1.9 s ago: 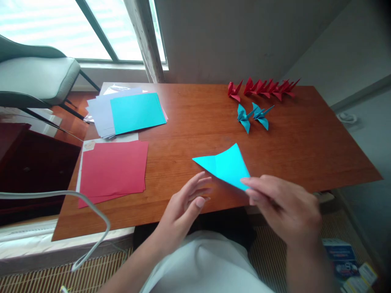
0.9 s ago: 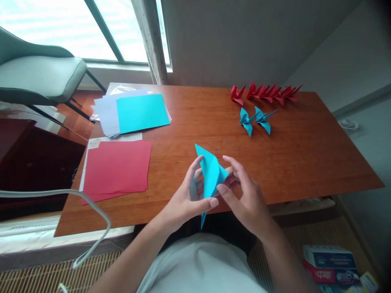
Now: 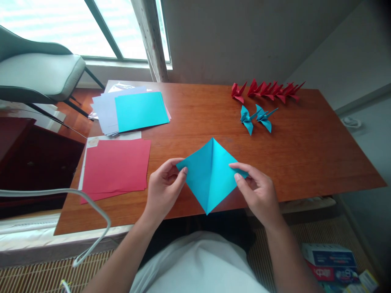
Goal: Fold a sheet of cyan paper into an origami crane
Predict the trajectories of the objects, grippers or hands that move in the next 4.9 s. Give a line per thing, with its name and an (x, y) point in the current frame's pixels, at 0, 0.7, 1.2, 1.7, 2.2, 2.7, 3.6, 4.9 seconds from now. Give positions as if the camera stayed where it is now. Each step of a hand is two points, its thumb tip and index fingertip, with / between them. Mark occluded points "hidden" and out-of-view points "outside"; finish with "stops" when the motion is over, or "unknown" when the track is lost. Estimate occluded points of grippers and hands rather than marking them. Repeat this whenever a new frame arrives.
cyan origami paper sheet: (211, 175) (209, 168) (208, 171) (207, 171) (205, 171) (206, 166) (206, 163) (212, 170)
left hand: (191, 169)/(187, 164) (187, 177)/(201, 160) (204, 195)/(209, 171) (202, 194)/(206, 171) (184, 185)/(202, 171) (195, 182)/(200, 179) (223, 202)/(224, 175) (225, 209)/(226, 180)
right hand: (236, 176)/(229, 168) (231, 173)/(218, 165) (218, 196)/(210, 170) (225, 191)/(211, 174) (219, 185)/(205, 175) (220, 181)/(211, 174) (223, 168)/(218, 160) (218, 153)/(213, 149)

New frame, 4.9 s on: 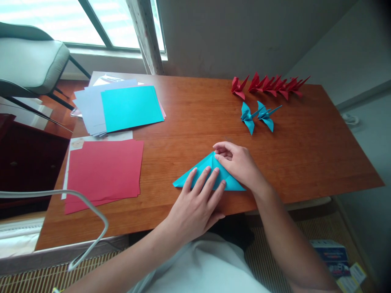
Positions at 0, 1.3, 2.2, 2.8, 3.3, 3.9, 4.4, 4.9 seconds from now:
cyan origami paper sheet: (211, 173) (208, 173) (208, 172) (208, 186) (208, 186) (205, 187) stops
left hand: (224, 214)/(225, 183) (224, 216)/(225, 181) (222, 211)/(223, 182) (208, 170)/(205, 173) stops
right hand: (217, 155)/(212, 150) (220, 159)/(214, 155) (216, 159)/(213, 159) (211, 166)/(209, 168) (211, 166)/(209, 169) (210, 169)/(209, 173) stops

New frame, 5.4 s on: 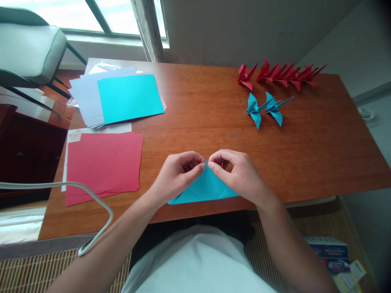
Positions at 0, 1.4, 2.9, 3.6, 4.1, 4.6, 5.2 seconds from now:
cyan origami paper sheet: (206, 184) (206, 184) (208, 177) (206, 171) (207, 171) (208, 171) (216, 176)
left hand: (209, 165)/(206, 169) (209, 166)/(206, 169) (199, 161)/(201, 156) (218, 190)/(213, 168) (218, 192)/(212, 168) (202, 173)/(198, 154) (203, 170)/(199, 175)
right hand: (211, 164)/(209, 168) (211, 164)/(210, 168) (210, 156)/(209, 161) (211, 152)/(209, 157) (210, 152)/(210, 157) (211, 151)/(211, 156) (218, 154)/(219, 159)

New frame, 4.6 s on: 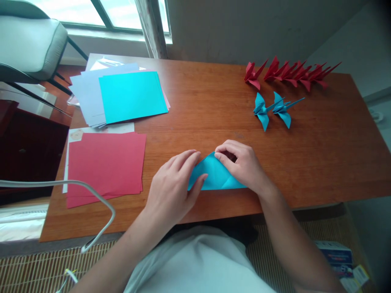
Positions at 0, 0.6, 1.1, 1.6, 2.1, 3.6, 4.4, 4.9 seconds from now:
cyan origami paper sheet: (214, 174) (222, 181) (222, 181) (222, 179) (217, 174) (220, 174) (215, 173) (214, 174)
left hand: (208, 177)/(203, 157) (209, 175)/(204, 178) (209, 176)/(204, 179) (209, 175)/(204, 179) (202, 168)/(198, 173) (205, 169)/(203, 172) (197, 164)/(197, 167) (197, 164)/(196, 165)
right hand: (217, 153)/(217, 158) (225, 158)/(226, 163) (226, 157)/(226, 162) (226, 156)/(226, 162) (220, 154)/(220, 159) (227, 155)/(227, 161) (218, 154)/(220, 158) (217, 155)/(217, 158)

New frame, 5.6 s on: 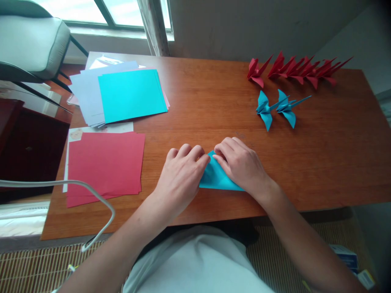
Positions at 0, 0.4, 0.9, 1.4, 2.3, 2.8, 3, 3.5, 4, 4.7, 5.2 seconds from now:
left hand: (199, 166)/(206, 164) (199, 168)/(212, 165) (199, 168)/(212, 170) (204, 169)/(212, 168) (208, 176)/(211, 168) stops
right hand: (215, 155)/(216, 157) (214, 157)/(212, 159) (211, 169)/(213, 160) (208, 174)/(212, 159) (208, 182)/(212, 161) (208, 182)/(213, 160) (209, 182)/(213, 159) (208, 183)/(212, 160) (210, 186)/(212, 160) (242, 189)/(242, 169) (218, 176)/(215, 177)

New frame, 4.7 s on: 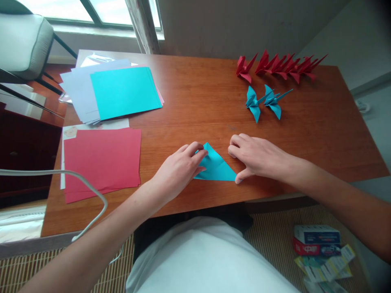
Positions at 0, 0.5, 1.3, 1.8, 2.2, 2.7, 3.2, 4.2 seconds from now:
left hand: (205, 166)/(207, 157) (204, 165)/(207, 158) (203, 166)/(206, 160) (202, 165)/(206, 159) (202, 166)/(206, 159) (202, 166)/(207, 158) (201, 165)/(205, 158) (194, 176)/(203, 169)
right hand: (236, 177)/(234, 159) (213, 165)/(210, 167) (206, 174)/(210, 164) (206, 166)/(209, 163) (212, 158)/(205, 151) (209, 166)/(200, 159) (205, 169)/(199, 160) (208, 171)/(199, 160)

